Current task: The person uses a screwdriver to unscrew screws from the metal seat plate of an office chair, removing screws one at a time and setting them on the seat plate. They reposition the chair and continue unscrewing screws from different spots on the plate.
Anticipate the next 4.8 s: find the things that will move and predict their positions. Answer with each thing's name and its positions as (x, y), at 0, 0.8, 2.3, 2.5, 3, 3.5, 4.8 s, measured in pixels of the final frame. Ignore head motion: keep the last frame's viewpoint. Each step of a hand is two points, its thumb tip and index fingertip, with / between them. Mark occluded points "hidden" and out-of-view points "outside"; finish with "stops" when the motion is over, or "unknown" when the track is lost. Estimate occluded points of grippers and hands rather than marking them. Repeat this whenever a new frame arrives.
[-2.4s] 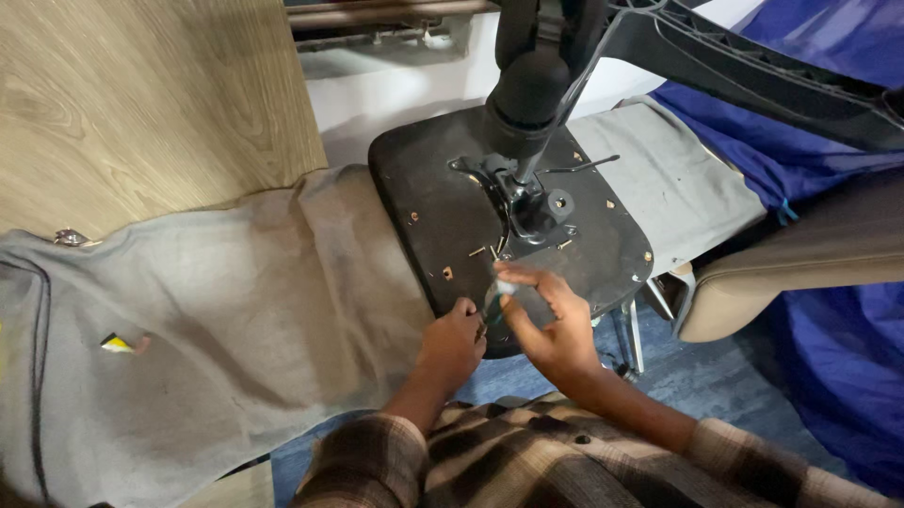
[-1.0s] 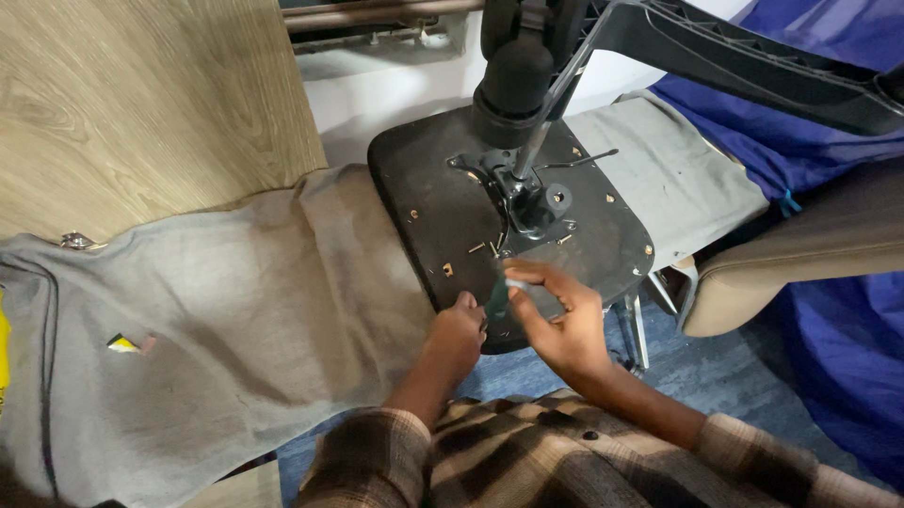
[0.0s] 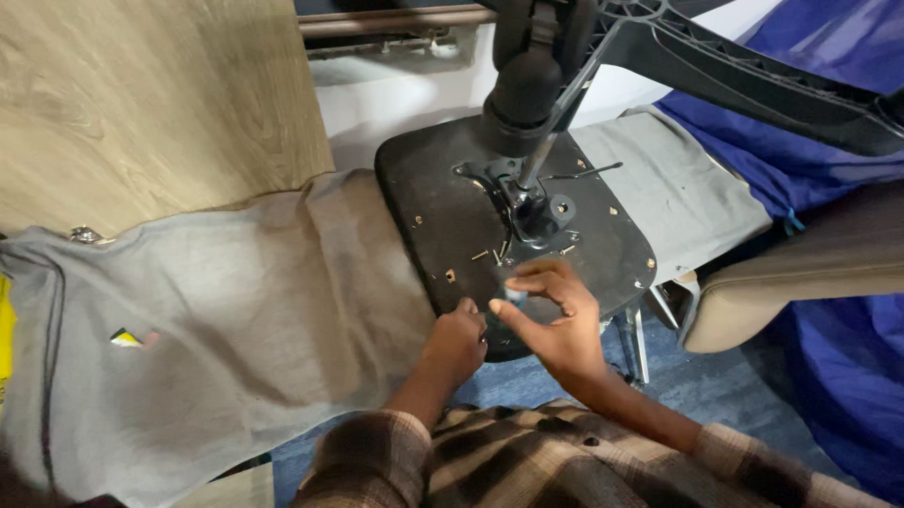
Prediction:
right hand: (501, 307)/(513, 285) (509, 301)/(511, 279) (497, 301)/(509, 282) (501, 297)/(502, 272) (504, 299)/(501, 277) (506, 288)/(507, 268) (509, 289)/(505, 271)

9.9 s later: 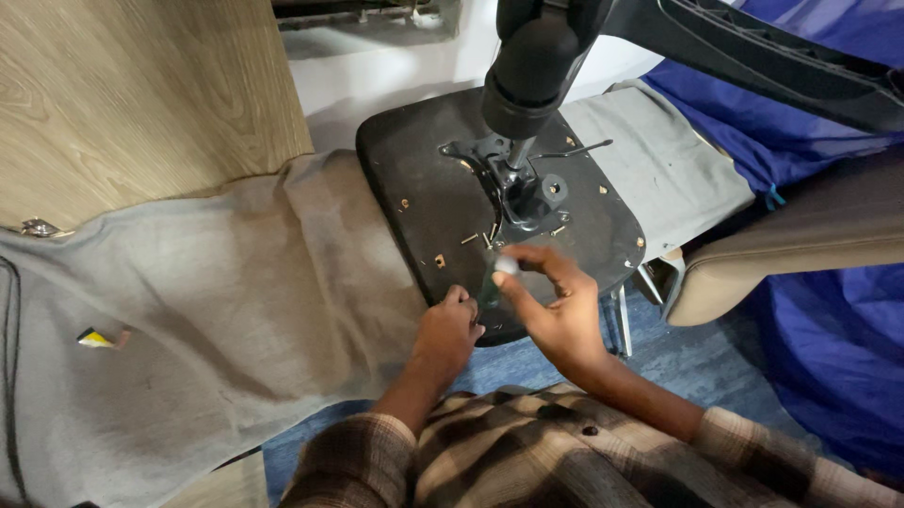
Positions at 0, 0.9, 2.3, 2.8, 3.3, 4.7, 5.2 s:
green-handled screwdriver: (492, 286) (502, 286) (491, 289) (520, 272) (568, 253) (567, 268) hidden
left hand: (482, 331)/(475, 319) (485, 330)/(478, 320) (487, 330)/(478, 317) (486, 328)/(468, 307) (479, 318)/(465, 314) (466, 287)/(457, 283) (683, 228)/(675, 213)
right hand: (502, 281)/(508, 258) (509, 273)/(513, 260) (500, 278)/(505, 256) (531, 266)/(543, 239) (572, 250)/(586, 227) (567, 264)/(585, 246) (578, 275)/(591, 260)

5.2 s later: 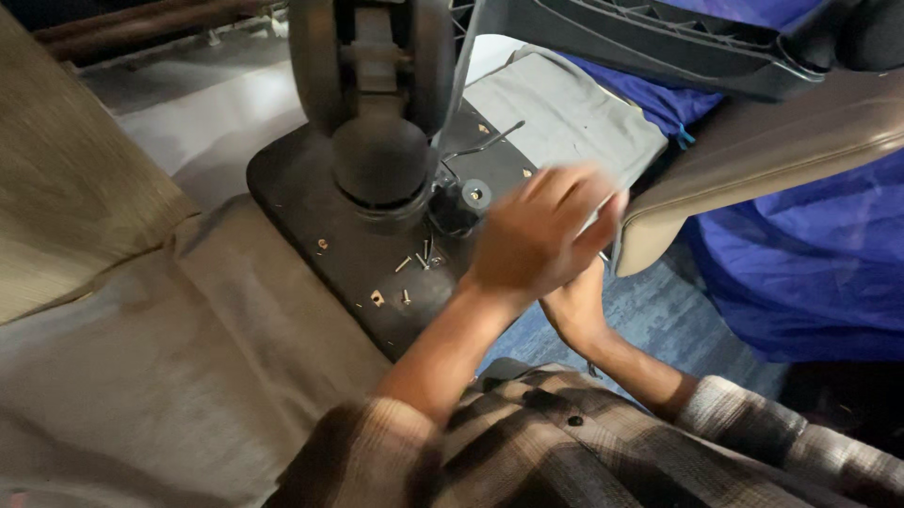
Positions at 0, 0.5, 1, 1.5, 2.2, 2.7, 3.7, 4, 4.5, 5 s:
green-handled screwdriver: hidden hidden hidden (654, 156) (624, 156) (613, 162) (627, 155) stops
black wheeled office chair base: (487, 17) outside outside outside stops
left hand: (619, 202)/(607, 187) (698, 126)/(764, 12) (697, 60)/outside (635, 117)/(618, 77) (572, 211)/(568, 202) (558, 214)/(565, 210) (565, 221)/(565, 219) stops
right hand: (530, 256)/(541, 238) (540, 256)/(548, 226) (624, 209)/(636, 187) (666, 142)/(677, 121) (638, 146)/(642, 118) (624, 154)/(618, 128) (636, 138)/(628, 127) (624, 145)/(626, 133) stops

